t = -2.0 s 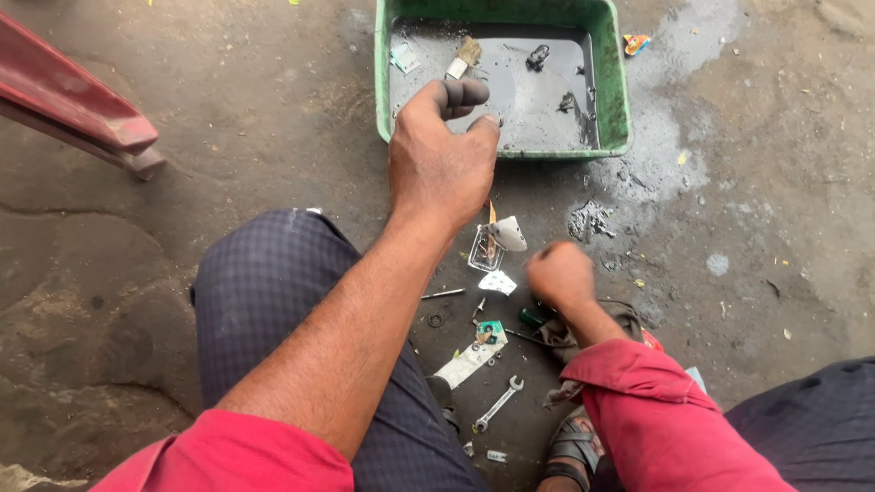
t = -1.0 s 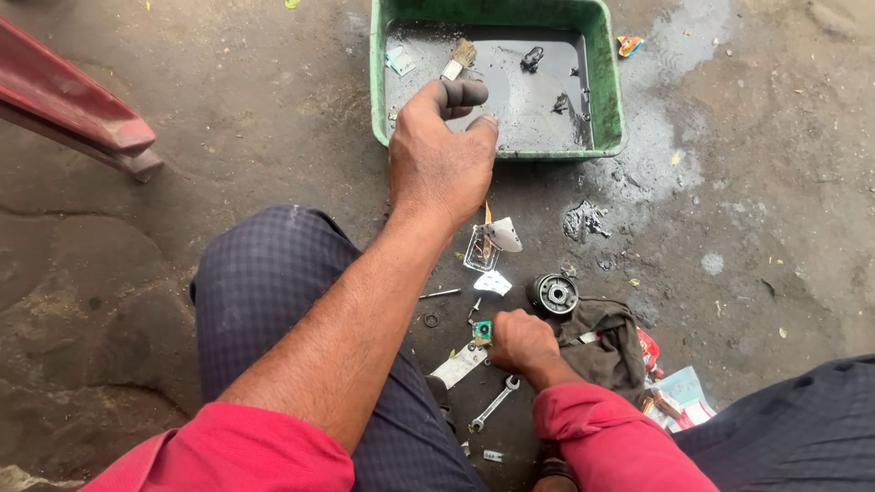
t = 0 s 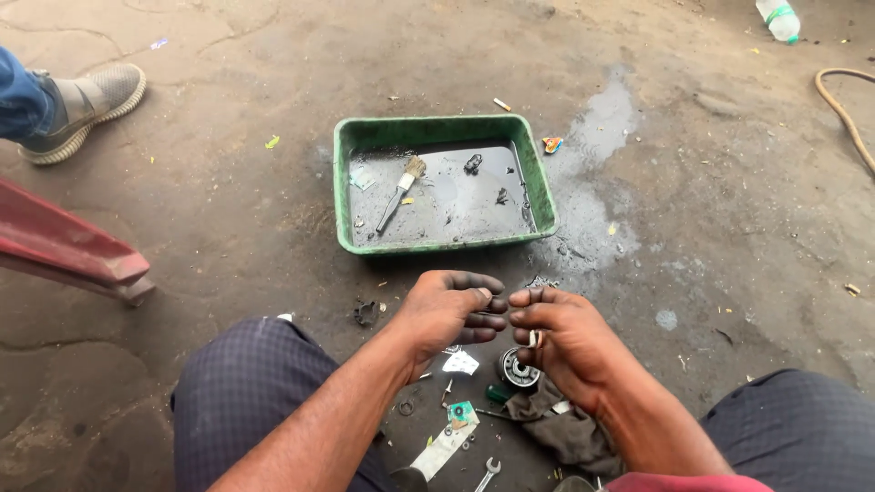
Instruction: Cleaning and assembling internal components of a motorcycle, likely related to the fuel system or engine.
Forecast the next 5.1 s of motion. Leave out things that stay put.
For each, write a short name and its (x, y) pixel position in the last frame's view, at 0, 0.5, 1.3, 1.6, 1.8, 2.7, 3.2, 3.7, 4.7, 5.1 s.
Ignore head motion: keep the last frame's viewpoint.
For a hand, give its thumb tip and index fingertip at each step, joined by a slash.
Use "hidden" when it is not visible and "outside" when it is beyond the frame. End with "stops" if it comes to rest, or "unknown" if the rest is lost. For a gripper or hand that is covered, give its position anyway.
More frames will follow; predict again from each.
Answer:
carbon brush with copper lead and terminal bolt: hidden (514, 313) (507, 304) (512, 291) (506, 297) (501, 314) (501, 317) (506, 308) (511, 290) (501, 290)
left hand: (486, 292)/(498, 291) (499, 296)/(501, 299) (500, 287)/(504, 292) (493, 272)/(490, 290) (498, 279)/(496, 290) (490, 294)/(503, 284) (491, 291)/(499, 278) (487, 286)/(499, 272) (500, 292)/(505, 269) (490, 293)/(494, 271)
right hand: (517, 315)/(515, 302) (513, 317)/(513, 287) (521, 308)/(516, 302) (526, 307)/(530, 273) (522, 298)/(520, 290) (516, 310)/(520, 311) (518, 308)/(522, 310) (526, 296)/(529, 298) (519, 291)/(525, 295) (511, 295)/(519, 291)

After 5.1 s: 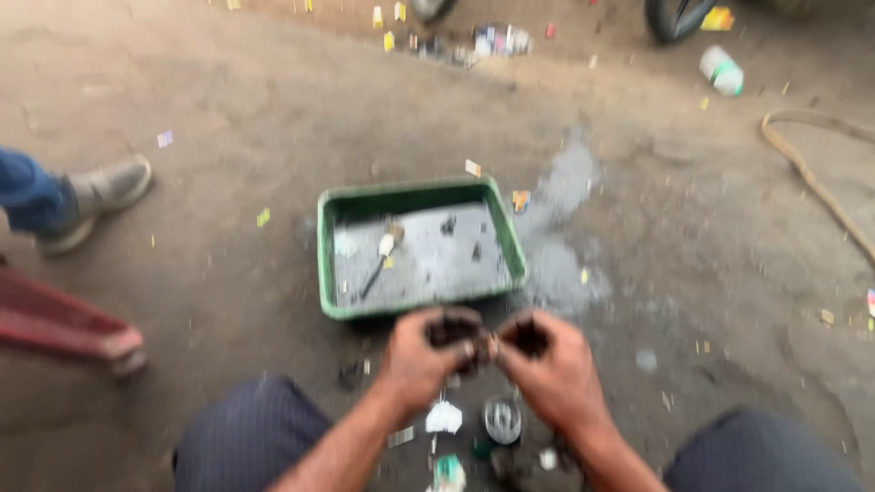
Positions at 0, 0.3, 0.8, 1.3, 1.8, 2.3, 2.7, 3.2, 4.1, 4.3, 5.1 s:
round metal motor end housing: hidden (364, 464) (364, 464) (364, 464) (364, 464) (358, 470) (412, 387) (469, 358) (496, 370) (499, 367) (486, 329)
carbon brush with copper lead and terminal bolt: (484, 342) (477, 345) (470, 326) (463, 307) (424, 338) (404, 311) (414, 307) (454, 324) (534, 359) (529, 353) (506, 326)
left hand: (474, 346)/(478, 324) (470, 347)/(479, 327) (471, 356)/(469, 337) (450, 321)/(461, 304) (411, 339)/(413, 318) (392, 314)/(394, 304) (405, 320)/(416, 302) (460, 304)/(485, 321) (487, 334)/(508, 326) (490, 329)/(511, 319) (465, 289)/(497, 312)
right hand: (493, 347)/(501, 342) (489, 335)/(498, 317) (471, 358)/(479, 344) (493, 433)/(488, 419) (431, 347)/(423, 337) (370, 487)/(376, 442) (414, 416)/(426, 364) (468, 400)/(475, 313) (524, 373)/(499, 360) (522, 359)/(505, 350) (514, 323)/(505, 313)

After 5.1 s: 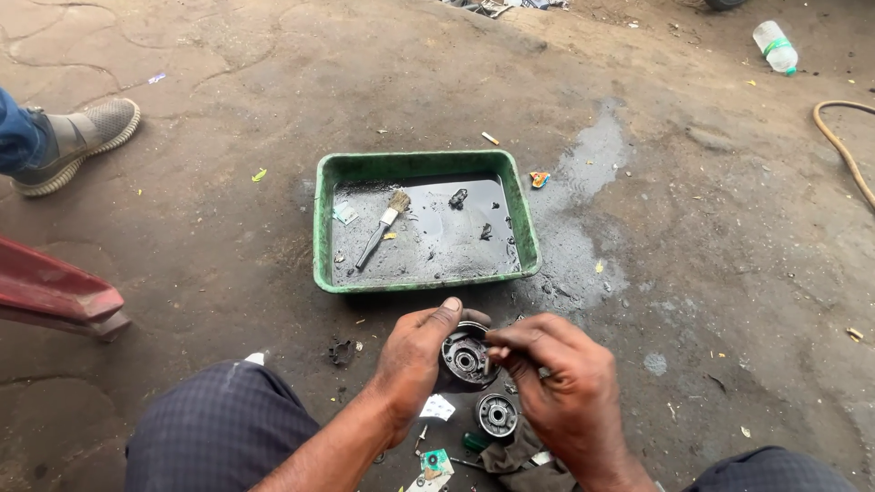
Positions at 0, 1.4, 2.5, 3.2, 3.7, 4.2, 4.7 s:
round metal motor end housing: (468, 355) (482, 356) (457, 345) (458, 341) (428, 324) (397, 312) (365, 310)
carbon brush with copper lead and terminal bolt: (494, 348) hidden (478, 367) (484, 369) (448, 337) (446, 306) (446, 297)
left hand: (451, 298)/(486, 324) (484, 319)/(496, 337) (477, 350)/(478, 313) (482, 346)/(477, 304) (447, 327)/(447, 285) (435, 303)/(434, 255) (430, 293)/(421, 243)
right hand: (503, 346)/(493, 334) (506, 378)/(494, 365) (499, 365)/(502, 363) (511, 362)/(516, 356) (525, 344)/(516, 340) (470, 439)/(466, 426) (477, 449)/(474, 451)

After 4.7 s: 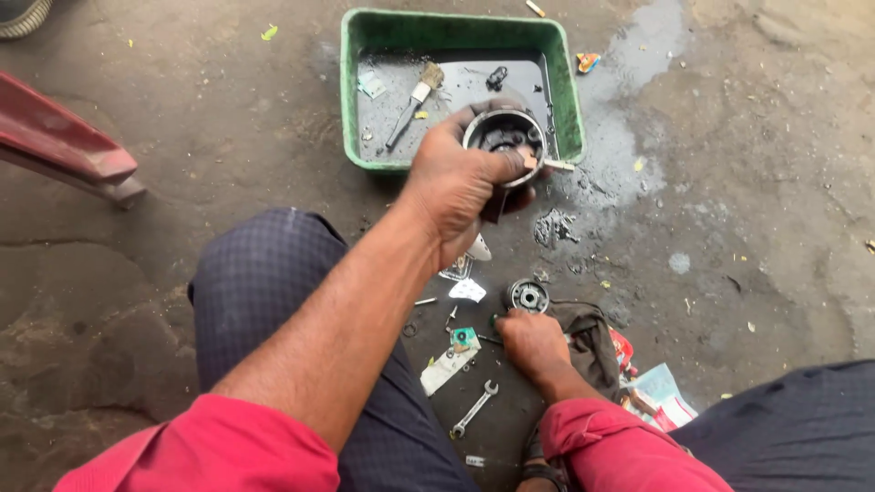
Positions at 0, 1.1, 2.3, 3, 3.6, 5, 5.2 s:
round metal motor end housing: (503, 148) (533, 195) (539, 201) (540, 200) (548, 215) (557, 208) (552, 199)
carbon brush with copper lead and terminal bolt: (541, 163) (566, 213) (563, 229) (563, 226) (557, 248) (573, 235) (574, 220)
left hand: (530, 155)/(515, 103) (566, 200)/(559, 156) (568, 210)/(561, 168) (563, 204)/(563, 168) (568, 223)/(578, 188) (585, 214)/(587, 178) (579, 203)/(577, 166)
right hand: (511, 332)/(506, 334) (530, 272)/(533, 276) (601, 241)/(588, 233) (593, 233)/(582, 226) (576, 252)/(573, 245) (587, 240)/(590, 223) (592, 237)/(597, 217)

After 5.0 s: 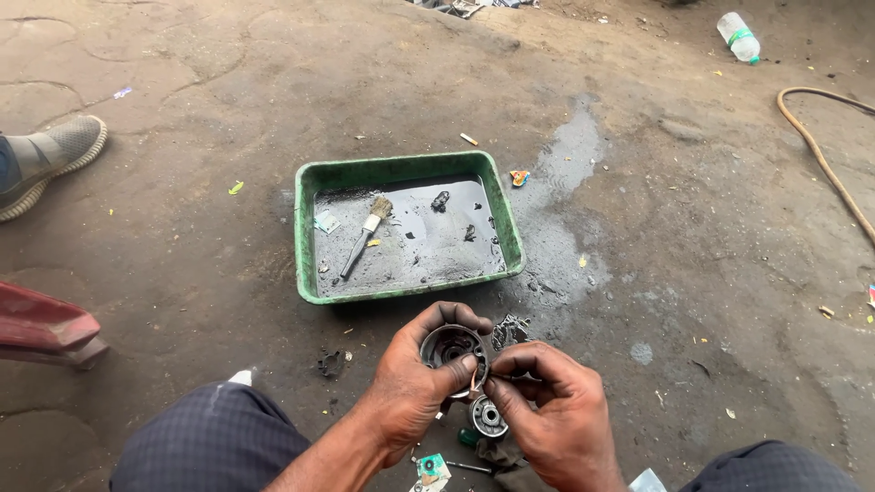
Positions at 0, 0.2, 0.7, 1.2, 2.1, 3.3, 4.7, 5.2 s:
round metal motor end housing: (454, 359) (448, 351) (453, 340) (420, 309) (413, 320) (468, 339) (455, 333) (448, 328)
carbon brush with copper lead and terminal bolt: (474, 383) (473, 367) (480, 351) (452, 316) (435, 329) (494, 369) (470, 347) (464, 340)
green-handled screwdriver: (469, 437) (469, 437) (469, 437) (490, 435) (549, 429) (536, 321) (673, 332) (682, 357)
left hand: (480, 363)/(479, 327) (472, 354)/(469, 316) (475, 347)/(473, 313) (441, 312)/(430, 269) (429, 327)/(436, 301) (477, 332)/(489, 301) (472, 336)/(483, 299) (468, 331)/(478, 297)
right hand: (491, 384)/(492, 366) (494, 381)/(497, 360) (495, 372)/(498, 341) (456, 490)/(442, 448) (563, 370)/(547, 372) (506, 372)/(499, 369) (599, 336)/(597, 328) (579, 346)/(585, 342)

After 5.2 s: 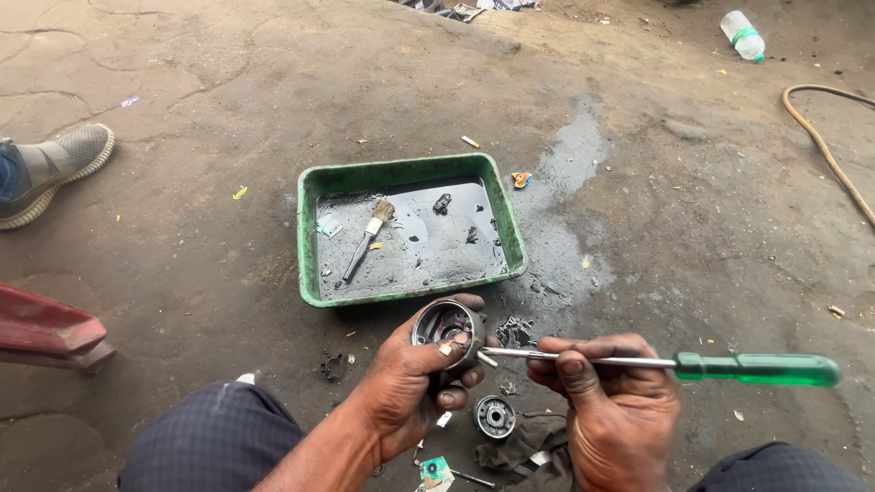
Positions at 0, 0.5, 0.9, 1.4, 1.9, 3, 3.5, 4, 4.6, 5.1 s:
round metal motor end housing: (447, 336) (447, 329) (447, 329) (459, 331) (472, 349) (447, 339) (447, 344) (447, 343) (453, 350) (450, 341)
carbon brush with copper lead and terminal bolt: (462, 348) (459, 339) (463, 334) (485, 350) (492, 370) (470, 343) (461, 353) (465, 349) (472, 366) (468, 351)
green-handled screwdriver: (677, 365) (701, 392) (652, 463) (642, 340) (548, 317) (635, 304) (674, 325) (653, 332) (695, 337) (749, 388)
left hand: (465, 340)/(476, 306) (459, 330)/(475, 303) (456, 324)/(472, 302) (464, 349)/(478, 296) (485, 360)/(486, 303) (469, 340)/(469, 301) (473, 348)/(472, 301) (469, 343)/(469, 299) (477, 356)/(482, 308) (472, 349)/(476, 300)
right hand: (575, 354)/(581, 350) (580, 368)/(592, 364) (539, 391)/(557, 392) (567, 352)/(554, 338) (514, 363)/(511, 359) (604, 318)/(586, 322) (586, 335)/(589, 324) (562, 351)/(569, 342) (583, 343)/(594, 333) (593, 355)/(611, 353)

